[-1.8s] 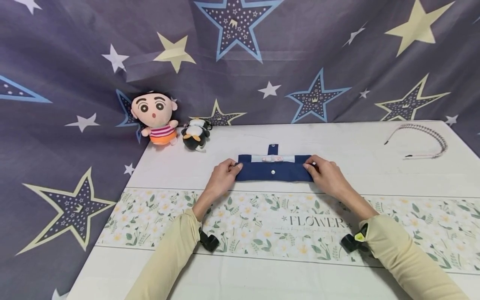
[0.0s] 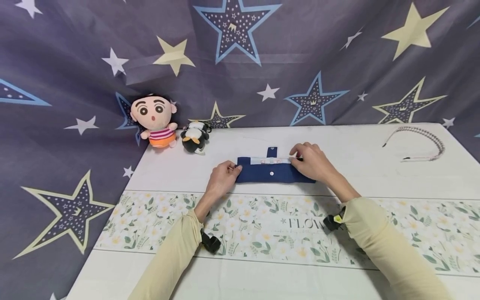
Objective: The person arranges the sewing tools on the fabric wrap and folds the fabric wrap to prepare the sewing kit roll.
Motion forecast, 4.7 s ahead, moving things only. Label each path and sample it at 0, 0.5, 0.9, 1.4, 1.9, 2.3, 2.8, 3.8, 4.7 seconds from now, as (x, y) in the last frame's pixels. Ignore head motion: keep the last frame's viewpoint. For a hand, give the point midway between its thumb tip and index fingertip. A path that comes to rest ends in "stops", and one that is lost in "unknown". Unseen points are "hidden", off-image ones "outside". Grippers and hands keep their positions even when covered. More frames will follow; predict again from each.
right hand: (286, 156) (272, 147) (268, 147) (265, 155) (267, 165) (267, 170) (267, 177) (272, 175) (266, 148)

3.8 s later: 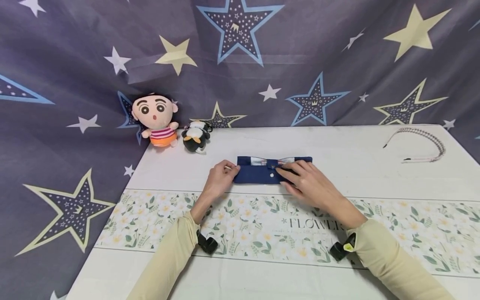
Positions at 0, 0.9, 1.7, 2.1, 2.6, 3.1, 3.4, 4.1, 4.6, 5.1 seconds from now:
right hand: (273, 175) (267, 148) (266, 171) (267, 178) (267, 180) (268, 179) (274, 176) (305, 175) stops

